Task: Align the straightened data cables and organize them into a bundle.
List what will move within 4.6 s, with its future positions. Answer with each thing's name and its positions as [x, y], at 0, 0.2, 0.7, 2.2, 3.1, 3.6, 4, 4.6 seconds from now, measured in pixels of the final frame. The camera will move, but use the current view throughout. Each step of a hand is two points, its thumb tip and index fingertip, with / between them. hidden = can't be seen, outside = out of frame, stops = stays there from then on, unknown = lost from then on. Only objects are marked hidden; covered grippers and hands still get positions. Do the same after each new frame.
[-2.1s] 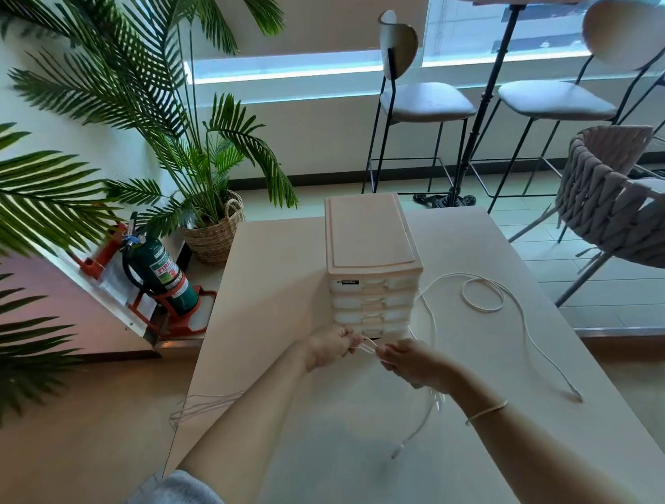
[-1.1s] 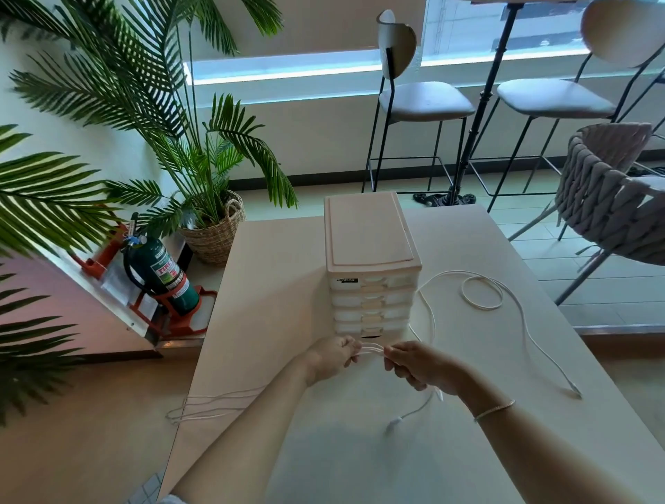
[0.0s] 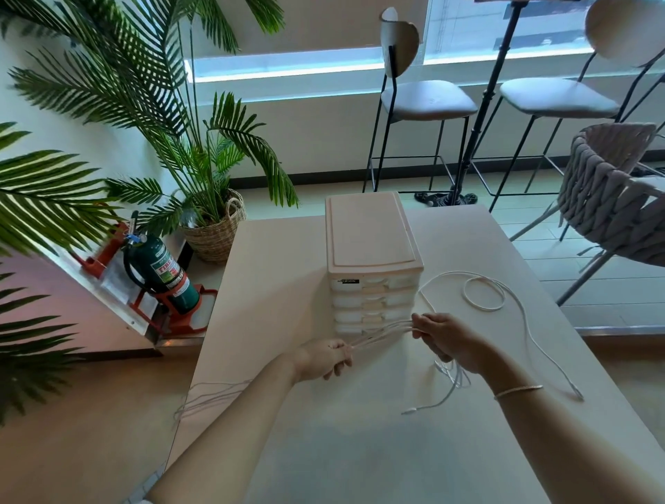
bundle of white data cables: [382, 333] [387, 340] [393, 323] [323, 154] [340, 83] [315, 102] [307, 103] [280, 93]
left hand: [354, 345]/[350, 364] [389, 327]/[393, 352] [348, 302]/[339, 324] [332, 121]/[330, 171] [331, 58]/[315, 108] [295, 98]/[308, 132] [297, 230]/[303, 242] [284, 157]/[286, 170]
right hand: [411, 313]/[414, 335] [386, 328]/[391, 352] [450, 338]/[445, 348] [288, 93]/[322, 170] [317, 48]/[348, 98] outside outside outside

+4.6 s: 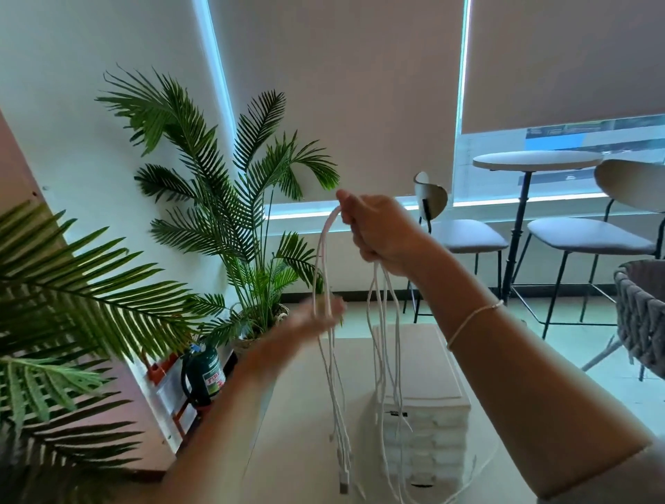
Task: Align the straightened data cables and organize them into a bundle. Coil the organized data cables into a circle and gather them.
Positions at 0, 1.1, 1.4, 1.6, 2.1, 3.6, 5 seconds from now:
bundle of white data cables: [359, 281] [338, 279] [341, 290] [333, 284] [332, 290] [324, 315] [335, 319]
left hand: [356, 314]/[352, 316] [327, 167]/[319, 185] [327, 174]/[320, 190] [308, 153]/[302, 169] [325, 172]/[320, 186] [319, 190]/[314, 221] [306, 464]/[314, 467]
right hand: [339, 189]/[348, 221] [382, 384]/[379, 365] [399, 419]/[396, 417] [426, 460]/[421, 470] outside/[418, 461] [388, 502]/[373, 432] [323, 216]/[336, 243]

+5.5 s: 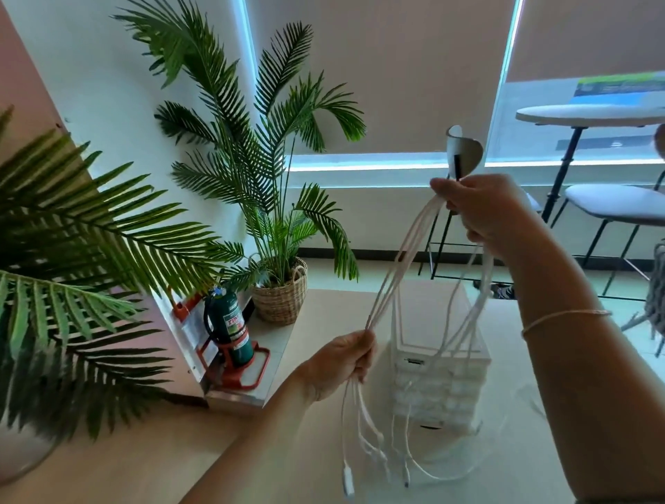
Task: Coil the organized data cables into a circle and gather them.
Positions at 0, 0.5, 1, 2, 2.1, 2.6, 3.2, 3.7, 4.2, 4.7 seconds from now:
bundle of white data cables: [400, 265] [448, 335] [379, 370] [352, 381] [353, 379] [359, 383] [357, 380] [365, 382] [363, 375] [371, 376]
left hand: [374, 334]/[373, 359] [340, 344]/[319, 367] [383, 344]/[370, 373] [348, 340]/[349, 345] [345, 340]/[352, 346] [352, 349]/[366, 352] [347, 346]/[363, 344] [362, 356]/[378, 353] [360, 350]/[375, 346] [381, 377]/[397, 389]
right hand: [431, 176]/[439, 206] [548, 301]/[593, 336] [380, 327]/[383, 350] [330, 431]/[342, 401] [345, 418]/[349, 401] [365, 396]/[367, 385] [350, 427]/[363, 380] [356, 410]/[363, 369] [361, 397]/[364, 374] [348, 336]/[361, 368]

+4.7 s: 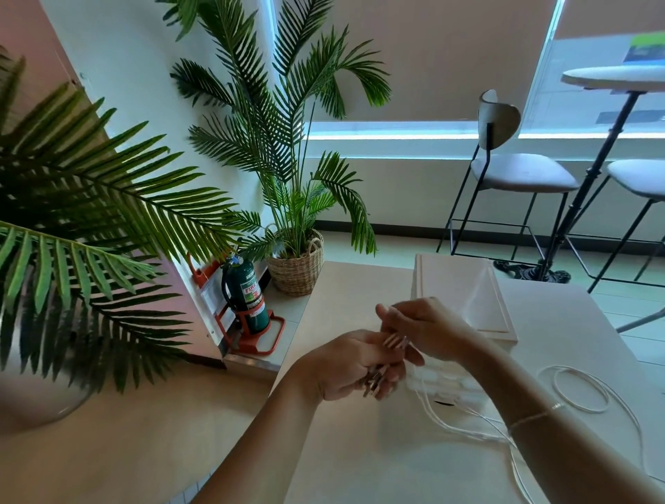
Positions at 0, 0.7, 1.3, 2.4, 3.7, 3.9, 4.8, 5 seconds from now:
bundle of white data cables: [393, 348] [395, 326] [396, 339] [394, 325] [429, 314] [426, 329] [418, 333] [421, 333]
left hand: [402, 350]/[420, 363] [376, 311]/[388, 331] [373, 296]/[381, 325] [392, 354]/[401, 343] [376, 293]/[365, 314] [399, 304]/[389, 326] [463, 334]/[464, 370] [467, 342]/[478, 380]
right hand: [370, 306]/[382, 340] [398, 329]/[406, 340] [391, 328]/[391, 348] [387, 335]/[400, 341] [476, 350]/[464, 310] [396, 283]/[382, 313] [390, 278]/[432, 306] [390, 276]/[436, 301]

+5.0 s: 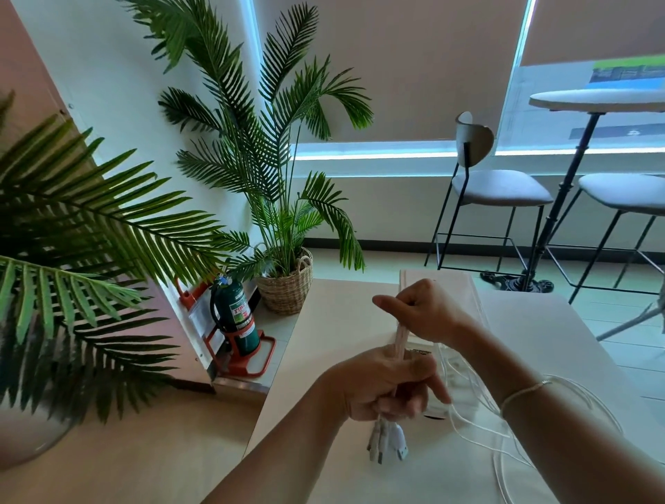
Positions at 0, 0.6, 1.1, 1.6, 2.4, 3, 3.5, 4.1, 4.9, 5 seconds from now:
bundle of white data cables: [400, 348] [380, 365] [355, 375] [388, 384] [445, 379] [398, 375] [419, 382] [391, 374] [383, 365] [384, 363]
left hand: [440, 354]/[452, 391] [384, 301]/[416, 296] [347, 302]/[367, 307] [375, 334]/[355, 333] [366, 385]/[343, 402] [390, 346]/[382, 415] [386, 338]/[369, 407] [391, 339]/[386, 410] [408, 323]/[402, 387] [405, 322]/[391, 380]
right hand: [371, 293]/[414, 316] [384, 320]/[388, 354] [367, 373]/[365, 381] [421, 394]/[429, 404] [578, 418]/[565, 385] [397, 364]/[403, 380] [488, 386]/[491, 383] [379, 330]/[409, 365] [399, 327]/[401, 365] [403, 329]/[402, 362]

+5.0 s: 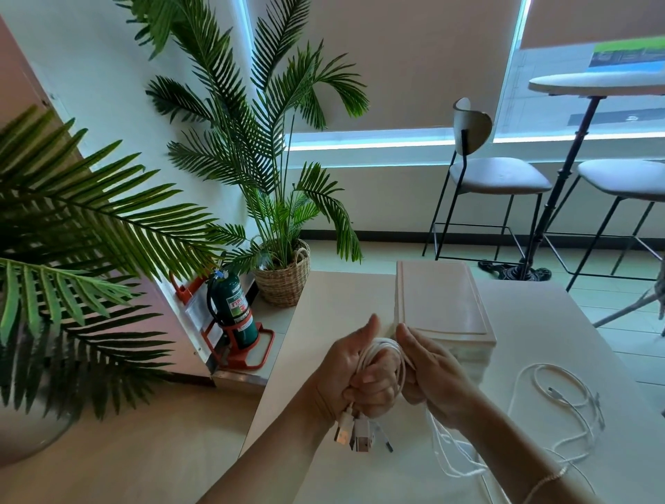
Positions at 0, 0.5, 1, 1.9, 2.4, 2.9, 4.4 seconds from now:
bundle of white data cables: [379, 358] [373, 343] [372, 347] [357, 387] [361, 337] [356, 351] [418, 362]
left hand: [400, 317]/[386, 377] [376, 317]/[344, 356] [397, 330]/[365, 374] [410, 341]/[375, 371] [338, 261]/[354, 304] [371, 284]/[388, 308] [361, 369]/[325, 376]
right hand: [398, 323]/[398, 356] [454, 407]/[462, 423] [382, 343]/[384, 338] [371, 305]/[387, 342] [382, 341]/[363, 359] [363, 367]/[381, 397] [518, 365]/[552, 377]

